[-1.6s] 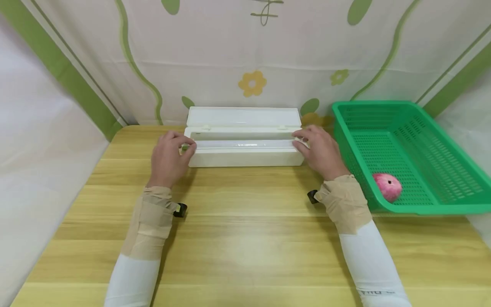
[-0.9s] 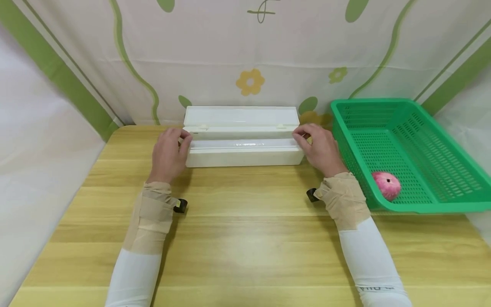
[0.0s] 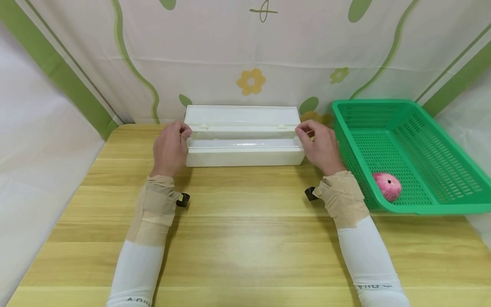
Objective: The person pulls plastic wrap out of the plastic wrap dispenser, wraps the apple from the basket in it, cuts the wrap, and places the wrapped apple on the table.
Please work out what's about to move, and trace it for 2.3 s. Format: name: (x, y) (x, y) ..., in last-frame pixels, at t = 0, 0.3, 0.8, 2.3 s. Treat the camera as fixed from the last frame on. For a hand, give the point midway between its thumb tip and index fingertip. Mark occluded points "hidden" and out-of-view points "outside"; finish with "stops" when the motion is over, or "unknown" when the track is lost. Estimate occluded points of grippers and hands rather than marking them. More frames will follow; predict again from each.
left hand: (187, 131) (185, 128) (183, 125) (177, 113)
right hand: (298, 129) (299, 125) (300, 123) (305, 111)

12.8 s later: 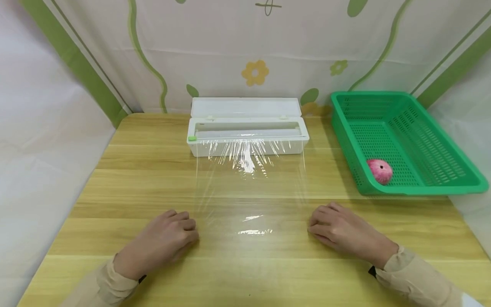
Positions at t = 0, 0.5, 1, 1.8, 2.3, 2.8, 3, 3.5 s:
left hand: (190, 243) (191, 248) (192, 244) (194, 234) (190, 172) (193, 140) stops
right hand: (312, 236) (314, 237) (315, 234) (320, 224) (310, 179) (300, 141) stops

